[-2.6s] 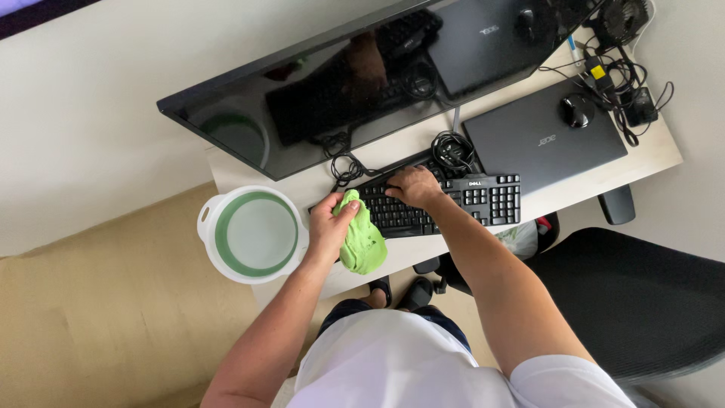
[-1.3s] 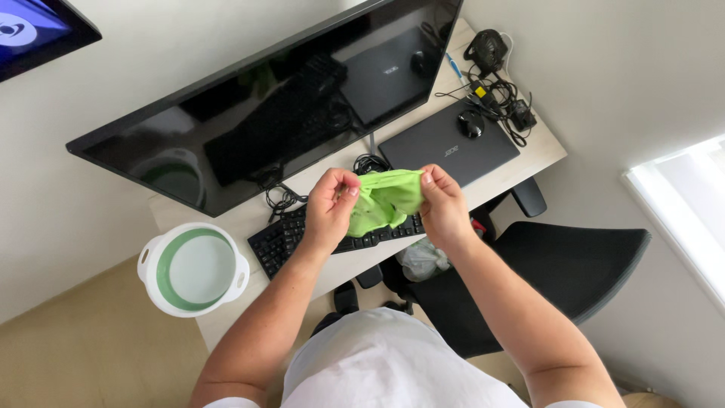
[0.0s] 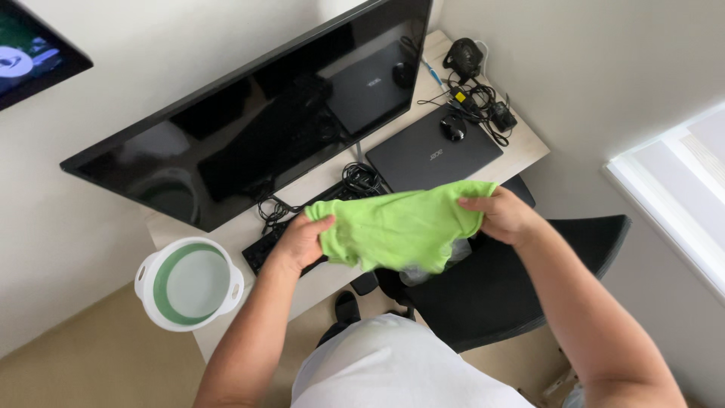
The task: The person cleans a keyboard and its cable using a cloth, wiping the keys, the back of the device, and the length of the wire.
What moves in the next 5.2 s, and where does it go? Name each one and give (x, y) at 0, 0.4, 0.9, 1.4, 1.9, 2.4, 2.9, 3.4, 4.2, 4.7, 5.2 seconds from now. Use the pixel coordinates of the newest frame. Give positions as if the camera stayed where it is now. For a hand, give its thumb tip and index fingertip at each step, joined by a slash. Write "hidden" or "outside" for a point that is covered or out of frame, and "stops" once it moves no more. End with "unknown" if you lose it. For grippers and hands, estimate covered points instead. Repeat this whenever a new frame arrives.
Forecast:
green cloth: (399, 227) (401, 203) (399, 207) (378, 207) (377, 231) (354, 238) (335, 232) (293, 235) (284, 243) (297, 223) (394, 203)
black Dell keyboard with cable: (346, 231) (346, 231) (346, 231) (346, 231) (346, 231) (346, 231) (346, 231) (344, 231) (352, 236) (390, 219) (556, 263)
left hand: (333, 216)/(345, 206) (313, 202)/(299, 181) (302, 188)/(317, 188) (375, 202)/(365, 195) (354, 230)/(363, 208) (338, 252)/(329, 221) (309, 239)/(301, 236) (278, 231)/(279, 213) (279, 246)/(272, 219) (292, 229)/(289, 197) (389, 210)/(392, 168)
right hand: (462, 200)/(451, 192) (486, 184)/(492, 163) (489, 177)/(486, 183) (390, 224)/(384, 196) (403, 193)/(398, 189) (376, 251)/(372, 227) (333, 242)/(339, 235) (335, 217)/(332, 205) (331, 219)/(334, 215) (351, 195)/(361, 193) (491, 198)/(501, 203)

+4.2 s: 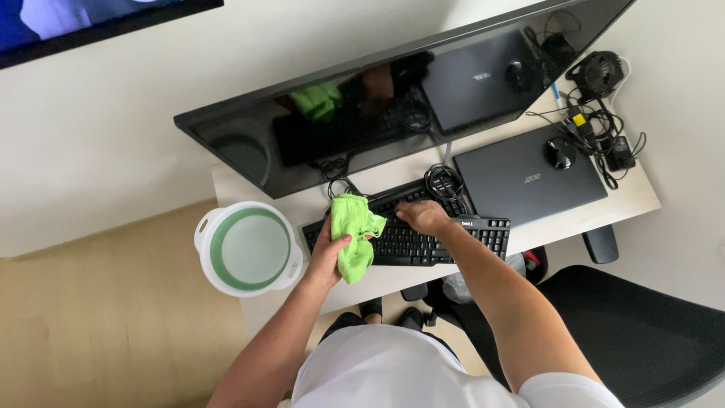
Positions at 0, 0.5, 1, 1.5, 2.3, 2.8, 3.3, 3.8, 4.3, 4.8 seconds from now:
green cloth: (355, 235) (380, 223) (511, 237) (657, 331) (663, 331) (692, 345) (703, 333) (697, 346) (711, 354) (710, 345)
black Dell keyboard with cable: (424, 243) (487, 244) outside outside outside outside outside outside outside outside
left hand: (351, 237)/(346, 206) (376, 229)/(376, 192) (507, 246)/(517, 196) (660, 323)/(663, 295) (661, 362)/(672, 368) (679, 369)/(702, 380) (685, 368)/(693, 367) (673, 377)/(675, 379) (699, 386)/(710, 395) (686, 376)/(702, 387)
right hand: (398, 215)/(400, 210) (436, 201)/(444, 200) (621, 254)/(626, 259) outside (719, 394)/(716, 373) (717, 389)/(716, 373) stops

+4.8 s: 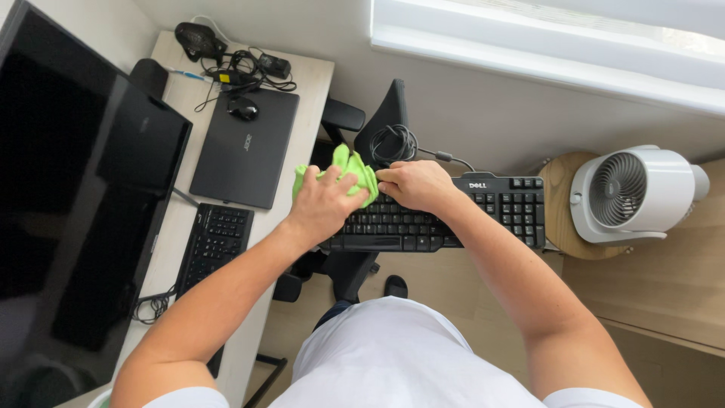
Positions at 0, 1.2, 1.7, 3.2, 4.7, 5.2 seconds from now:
green cloth: (339, 177) (329, 190) (316, 188) (315, 206) (311, 210) (313, 212)
left hand: (353, 206)/(367, 200) (332, 215)/(344, 213) (328, 217)/(338, 201) (327, 198)/(304, 182) (316, 209)/(301, 194) (316, 209)/(302, 194)

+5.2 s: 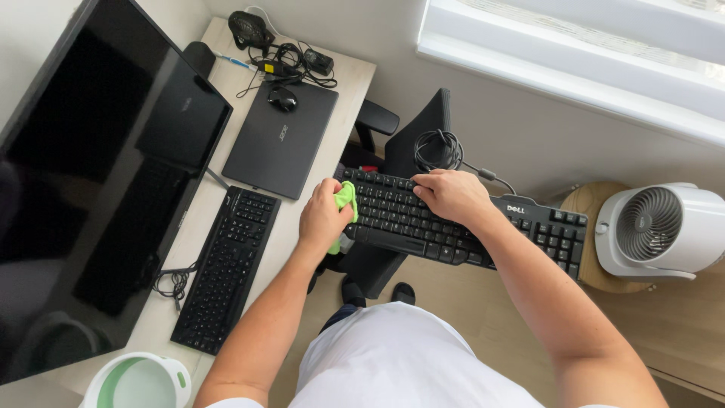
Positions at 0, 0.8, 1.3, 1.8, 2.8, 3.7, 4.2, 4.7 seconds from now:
green cloth: (344, 204) (335, 214) (336, 214) (339, 203) (403, 213) (413, 201) stops
black Dell keyboard with cable: (455, 224) (447, 223) (448, 223) (448, 221) (451, 217) (444, 215) stops
left hand: (348, 201)/(336, 186) (349, 201)/(351, 189) (346, 201)/(349, 192) (353, 207)/(339, 176) (428, 240)/(446, 233) (437, 236)/(449, 238) (448, 242)/(452, 241) (442, 246)/(445, 245)
right hand: (415, 187)/(415, 180) (412, 188)/(416, 179) (466, 278)/(460, 280) (488, 242)/(475, 225) (479, 236)/(473, 219) (476, 234)/(467, 219) (479, 234)/(452, 216) (476, 235)/(446, 216)

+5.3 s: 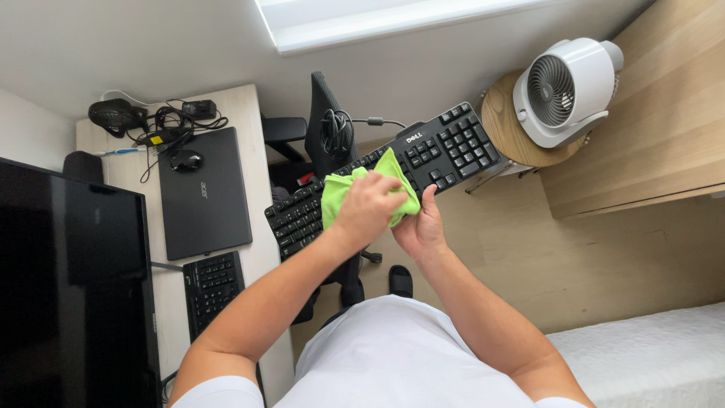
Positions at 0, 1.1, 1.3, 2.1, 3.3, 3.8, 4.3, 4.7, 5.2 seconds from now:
green cloth: (362, 194) (365, 189) (359, 192) (366, 199) (354, 207) (351, 212) (347, 202) stops
left hand: (393, 205)/(403, 193) (371, 185)/(383, 173) (386, 199)/(399, 184) (406, 213)/(422, 198) (392, 230)/(411, 215) (390, 232)/(402, 227) (395, 221)/(399, 222) (404, 225)/(402, 227) (391, 220)/(391, 220)
right hand: (436, 185)/(401, 173) (433, 187)/(399, 178) (434, 189)/(402, 176) (451, 193)/(408, 177) (451, 189)/(409, 178) (451, 193)/(411, 178) stops

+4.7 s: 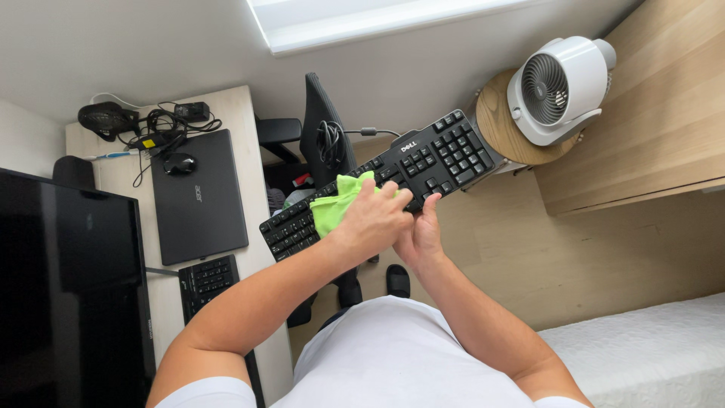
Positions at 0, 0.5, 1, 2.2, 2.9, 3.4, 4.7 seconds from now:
green cloth: (342, 205) (340, 202) (340, 209) (337, 206) (335, 207) (339, 212) (330, 216)
left hand: (398, 226)/(396, 228) (386, 221)/(386, 221) (388, 230)/(387, 231) (386, 227)/(385, 228) (391, 219)/(392, 217) (387, 235)/(388, 230) (371, 229)/(378, 221)
right hand: (441, 193)/(398, 181) (442, 194)/(401, 178) (443, 190)/(404, 175) (445, 188)/(405, 173) stops

